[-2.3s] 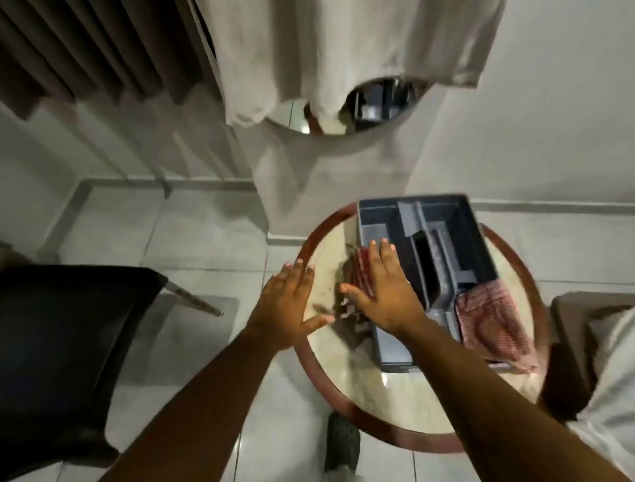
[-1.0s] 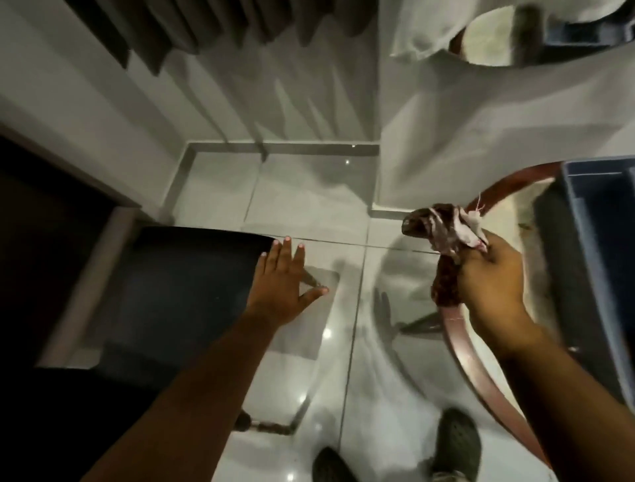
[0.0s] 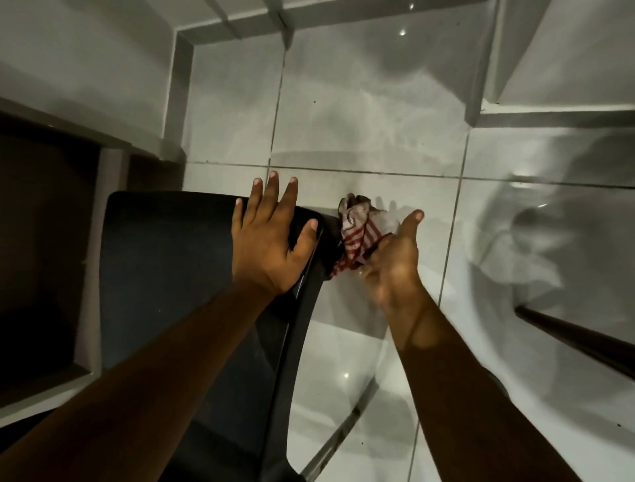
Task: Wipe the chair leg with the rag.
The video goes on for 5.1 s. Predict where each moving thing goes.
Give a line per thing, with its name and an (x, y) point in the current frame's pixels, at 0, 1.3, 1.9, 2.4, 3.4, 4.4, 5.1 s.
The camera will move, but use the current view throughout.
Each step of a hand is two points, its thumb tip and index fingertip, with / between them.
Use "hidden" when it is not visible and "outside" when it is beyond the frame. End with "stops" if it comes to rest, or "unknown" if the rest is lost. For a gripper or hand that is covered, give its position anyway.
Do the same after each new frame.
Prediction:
red and white checked rag: (359, 235) (341, 208) (372, 231) (353, 207) (372, 231) (351, 206) (372, 232)
right hand: (410, 211)/(360, 213) (342, 212)/(339, 212) (381, 226)/(372, 223) (350, 218)/(341, 209) (366, 222)/(375, 219) (348, 213)/(333, 207) (367, 223)/(365, 228)

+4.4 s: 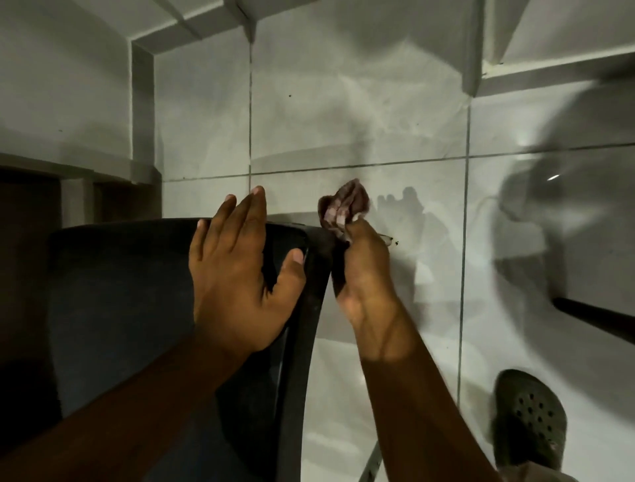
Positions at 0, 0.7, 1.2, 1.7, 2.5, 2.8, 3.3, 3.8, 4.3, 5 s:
red and white checked rag: (344, 210) (374, 234) (397, 241) (412, 366) outside outside outside (366, 470) outside (355, 468)
left hand: (291, 247)/(258, 188) (288, 245)/(257, 198) (288, 247)/(257, 194) (291, 396)/(245, 311) outside/(249, 447) outside/(246, 447) outside/(240, 443) outside/(239, 438) outside/(235, 441) outside/(234, 446)
right hand: (342, 220)/(323, 214) (367, 224)/(366, 230) (394, 219)/(395, 235) (424, 364)/(408, 364) outside outside outside (366, 468)/(372, 463) (355, 481)/(342, 469) (364, 471)/(355, 459)

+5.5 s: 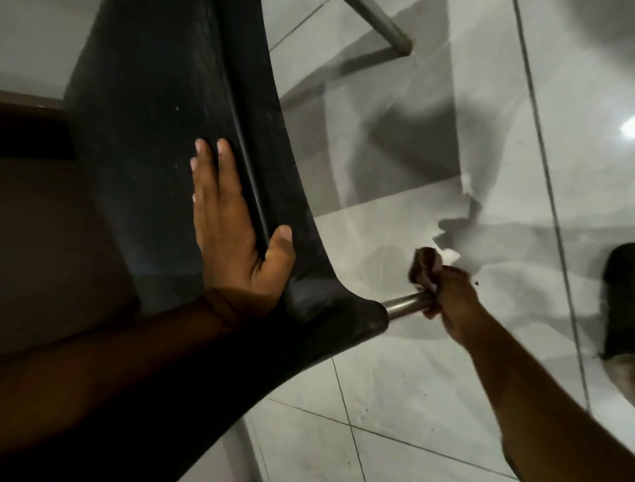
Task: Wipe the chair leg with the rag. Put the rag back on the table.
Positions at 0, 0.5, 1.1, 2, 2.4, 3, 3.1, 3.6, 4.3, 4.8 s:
red and white checked rag: (427, 274) (425, 278) (440, 270) (451, 268) (467, 273) (410, 271) (413, 273) (447, 267) (470, 290) hidden
left hand: (284, 217)/(218, 151) (292, 218)/(227, 152) (287, 214)/(223, 151) (286, 214)/(223, 153) (284, 217)/(220, 155) (292, 218)/(223, 149) (291, 215)/(223, 149) (285, 218)/(218, 155) (301, 238)/(211, 133) unknown
right hand: (431, 268)/(421, 277) (422, 269)/(418, 278) (441, 263)/(448, 269) (454, 270)/(455, 271) (462, 274)/(461, 276) (389, 302)/(386, 291) (395, 287)/(400, 274) (447, 264)/(443, 269) (470, 265)/(436, 285) unknown

